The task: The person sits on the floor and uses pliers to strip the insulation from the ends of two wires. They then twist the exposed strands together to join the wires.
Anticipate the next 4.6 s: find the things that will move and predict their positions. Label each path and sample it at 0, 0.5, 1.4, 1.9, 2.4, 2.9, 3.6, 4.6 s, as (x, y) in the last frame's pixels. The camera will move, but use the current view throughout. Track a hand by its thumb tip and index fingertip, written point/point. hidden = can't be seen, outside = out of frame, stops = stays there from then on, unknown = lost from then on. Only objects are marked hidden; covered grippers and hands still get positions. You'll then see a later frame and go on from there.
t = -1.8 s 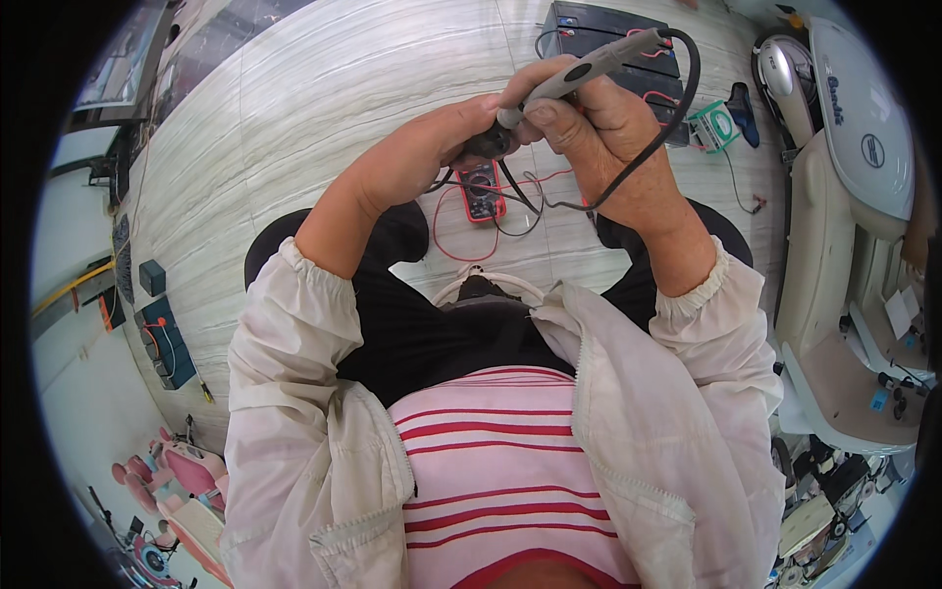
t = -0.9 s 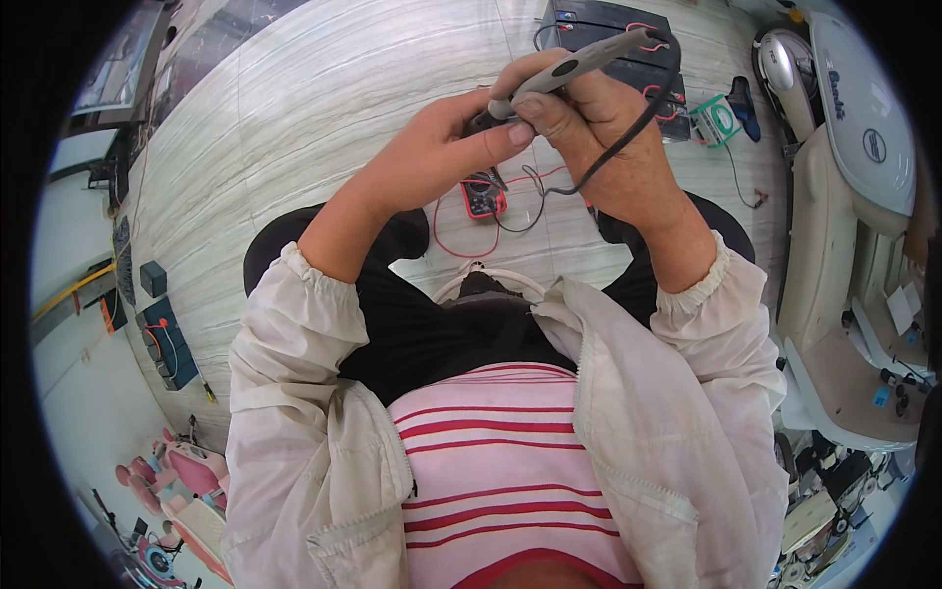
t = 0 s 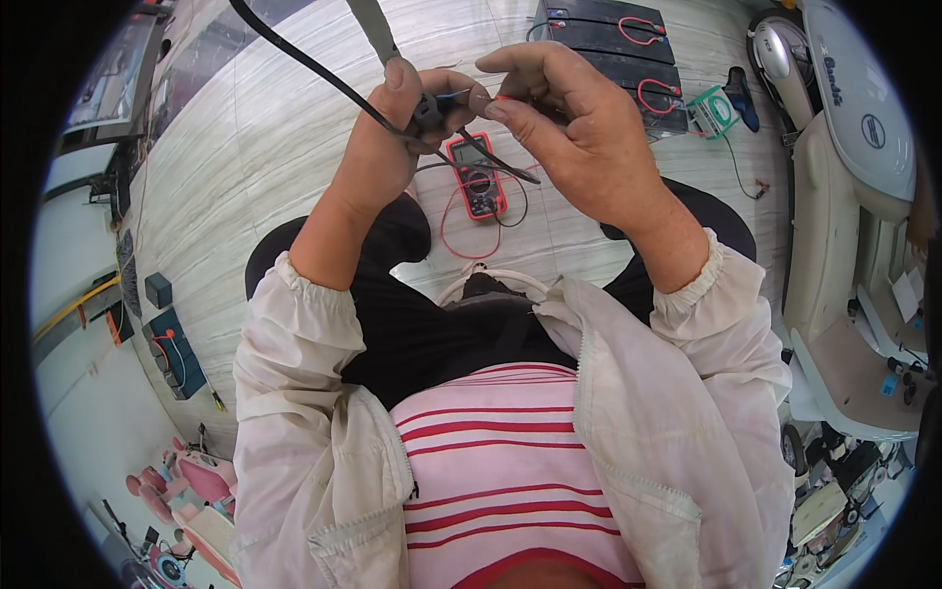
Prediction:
black plug connector with short cable: (430, 113) (443, 121) (440, 121) (439, 123) (442, 124) (464, 130) (518, 92) (529, 106)
gray multimeter probe with black lead: (374, 27) (407, 37) (410, 39) (407, 38) (406, 39) (469, 21) (544, 38) (594, 40)
gray multimeter probe with red tip and lead: (542, 100) (550, 116) (549, 114) (551, 113) (552, 114) (558, 82) (582, 125) (595, 128)
left hand: (377, 53)/(478, 98) (409, 62)/(489, 98) (410, 59)/(490, 103) (407, 56)/(489, 105) (412, 68)/(494, 112) (480, 89)/(510, 108) (545, 97)/(530, 55) (549, 104)/(533, 82)
right hand: (504, 109)/(490, 70) (502, 109)/(484, 92) (501, 111)/(488, 101) (500, 111)/(488, 101) (502, 114)/(490, 104) (473, 85)/(459, 50) (546, 74)/(532, 66) (587, 53)/(570, 72)

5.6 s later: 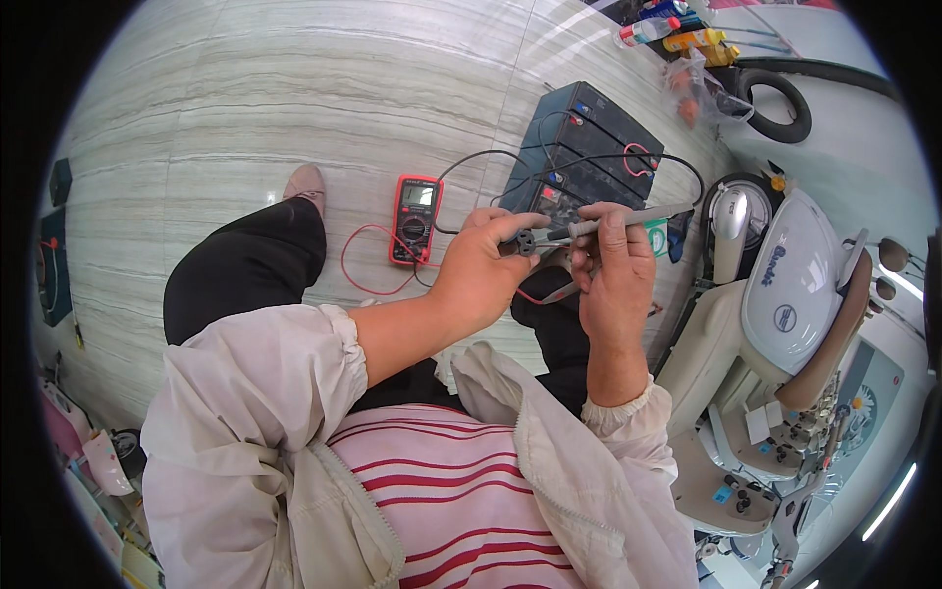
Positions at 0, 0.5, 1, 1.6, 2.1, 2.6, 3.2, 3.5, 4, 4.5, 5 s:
black plug connector with short cable: (524, 241) (521, 245) (523, 246) (523, 251) (517, 250) (518, 251) (519, 250) (513, 228) (483, 155) (479, 185) (484, 197)
gray multimeter probe with black lead: (621, 219) (617, 240) (627, 232) (604, 236) (599, 227) (600, 213) (599, 211) (593, 188) (530, 98) (586, 154) (588, 177)
gray multimeter probe with red tip and lead: (571, 286) (566, 265) (562, 265) (559, 266) (559, 270) (560, 293) (559, 298) (562, 304) (564, 320) (568, 225) (546, 221)
left hand: (533, 261)/(546, 223) (535, 266)/(541, 230) (539, 267)/(542, 236) (535, 272)/(538, 242) (530, 272)/(531, 242) (532, 273)/(524, 239) (536, 240)/(533, 250) (528, 219)/(524, 234) (501, 130)/(506, 149) (516, 185)/(506, 186) (519, 202)/(502, 199)
right hand: (614, 212)/(589, 213) (586, 233)/(575, 223) (596, 227)/(585, 219) (567, 233)/(564, 228) (564, 226)/(560, 224) (589, 204)/(566, 218) (589, 203)/(564, 218) (584, 217)/(570, 216) (564, 233)/(556, 218) (554, 234)/(559, 200) (549, 226)/(548, 211)

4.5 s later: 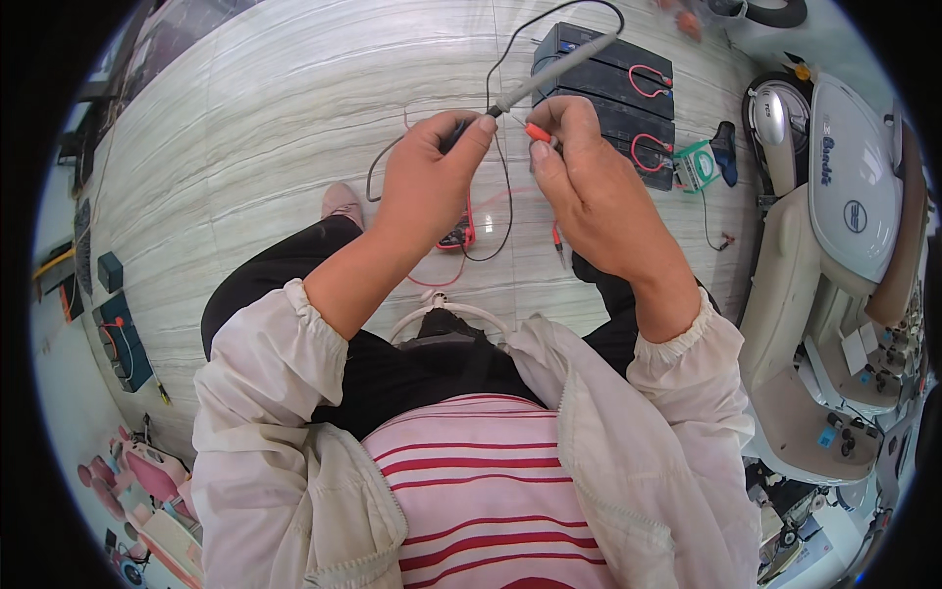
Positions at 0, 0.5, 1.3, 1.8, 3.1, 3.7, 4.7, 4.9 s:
black plug connector with short cable: (458, 138) (470, 148) (490, 159) (488, 162) (459, 130) (462, 134) (484, 132) (488, 133)
gray multimeter probe with black lead: (551, 72) (564, 94) (613, 124) (616, 126) hidden hidden (567, 94) (573, 94)
gray multimeter probe with red tip and lead: (553, 144) (525, 145) (531, 154) (535, 166) (527, 142) (524, 140) (616, 117) (628, 114)
left hand: (490, 125)/(490, 133) (501, 140)/(492, 146) (513, 161)/(501, 150) (511, 165)/(500, 151) (474, 139)/(479, 123) (495, 135)/(493, 130) (527, 132)/(514, 133) (535, 143)/(519, 132)
right hand: (540, 157)/(535, 122) (531, 150)/(521, 134) (525, 150)/(524, 135) (511, 154)/(524, 144) (500, 158)/(514, 158) (504, 156)/(522, 151) (577, 114)/(573, 116) (584, 115)/(581, 114)

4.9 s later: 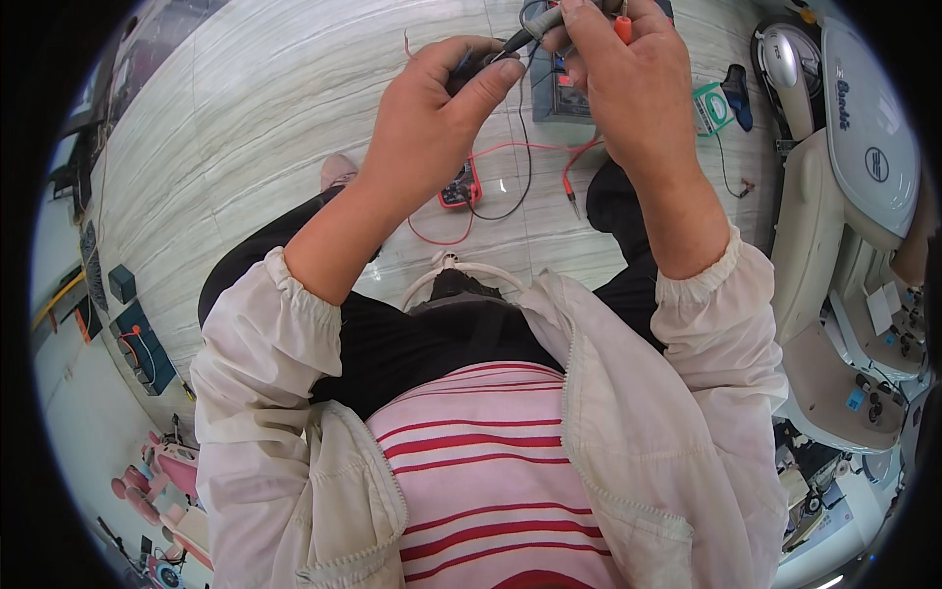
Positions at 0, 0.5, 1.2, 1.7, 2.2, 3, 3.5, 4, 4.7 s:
black plug connector with short cable: (468, 68) (465, 66) (457, 66) (455, 58) (465, 61) (499, 63) (504, 67) (497, 58) (480, 65)
gray multimeter probe with red tip and lead: (623, 32) (606, 55) (598, 53) (617, 41) (601, 59) (603, 58) (610, 55) (622, 66) (599, 56)
left hand: (520, 70)/(504, 65) (514, 63)/(502, 68) (501, 54)/(494, 63) (494, 48)/(496, 48) (506, 61)/(500, 59) (504, 58)/(514, 62) (519, 81)/(522, 68) (511, 74)/(516, 61) (501, 77)/(504, 65)
right hand: (572, 36)/(569, 37) (558, 50)/(567, 39) (552, 51)/(560, 36) (561, 41)/(562, 31) (548, 62)/(555, 37) (554, 61)/(556, 34) (562, 61)/(560, 34) (565, 65)/(575, 32) (547, 63)/(555, 39)

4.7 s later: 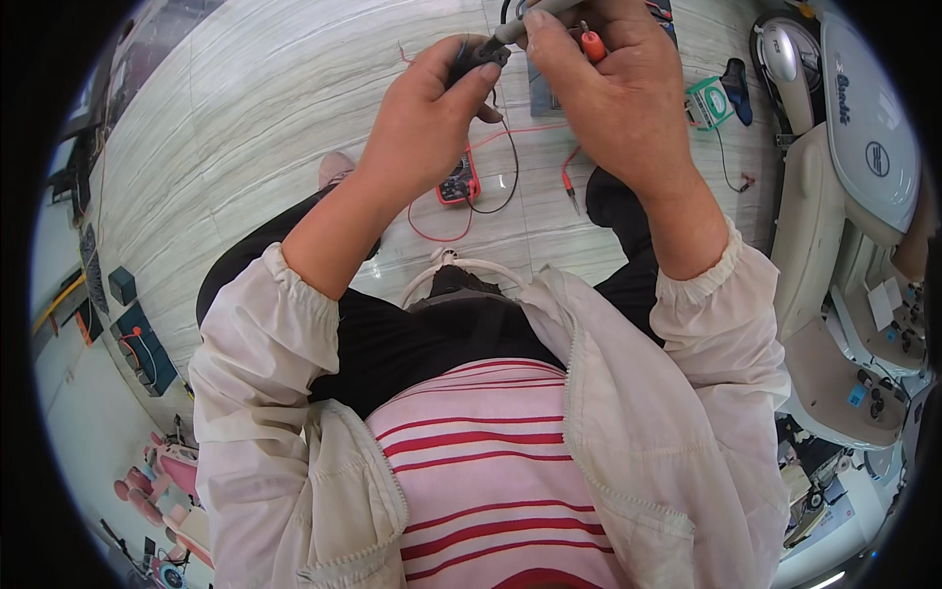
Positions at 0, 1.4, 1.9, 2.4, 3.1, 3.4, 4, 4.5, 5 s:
black plug connector with short cable: (475, 60) (480, 59) (456, 55) (456, 62) (444, 61) (442, 63) (484, 66) (480, 65) (463, 51)
gray multimeter probe with black lead: (542, 12) (543, 19) (534, 3) (552, 4) (516, 14) (514, 14) (524, 20) (525, 23) (497, 10)
gray multimeter probe with red tip and lead: (595, 49) (612, 42) (529, 42) (511, 68) (520, 73) (520, 74) (593, 25) (587, 38) (558, 50)
left hand: (497, 71)/(500, 60) (504, 49)/(512, 56) (482, 46)/(481, 50) (480, 63)/(477, 52) (465, 59)/(469, 48) (465, 59)/(469, 50) (511, 81)/(502, 60) (510, 81)/(501, 59) (494, 45)/(501, 45)
right hand: (543, 57)/(550, 33) (563, 48)/(563, 37) (534, 74)/(532, 55) (501, 69)/(492, 47) (511, 91)/(489, 68) (508, 93)/(490, 66) (540, 38)/(557, 47) (540, 47)/(547, 39) (554, 41)/(566, 47)

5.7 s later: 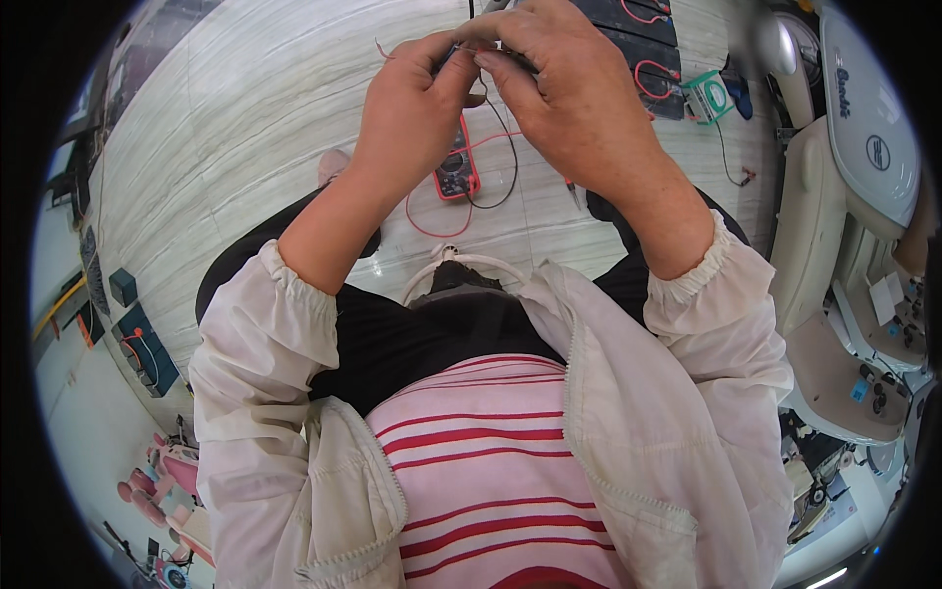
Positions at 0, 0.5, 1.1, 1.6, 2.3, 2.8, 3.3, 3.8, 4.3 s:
black plug connector with short cable: (445, 57) (442, 58) (440, 57) (443, 59) (444, 54) (484, 63) (474, 64) (473, 61) (447, 47)
gray multimeter probe with black lead: (497, 6) (492, 8) (487, 8) (495, 7) (491, 4) (518, 17) (506, 26) (504, 25) (477, 12)
gray multimeter probe with red tip and lead: (515, 59) (524, 67) (524, 67) (519, 67) (516, 57) (575, 32) (569, 34) (564, 34) hidden
left hand: (472, 50)/(482, 41) (470, 50)/(488, 44) (469, 47)/(482, 40) (471, 51)/(484, 44) (475, 45)/(484, 45) (508, 75)/(500, 59) (506, 73)/(502, 59) (507, 68)/(503, 56) (477, 36)/(484, 45)
right hand: (505, 80)/(489, 59) (502, 80)/(484, 66) (499, 81)/(485, 62) (502, 83)/(488, 64) (498, 76)/(489, 53) (522, 42)/(530, 38) (514, 43)/(523, 38) (514, 40)/(520, 43) (528, 32)/(538, 52)

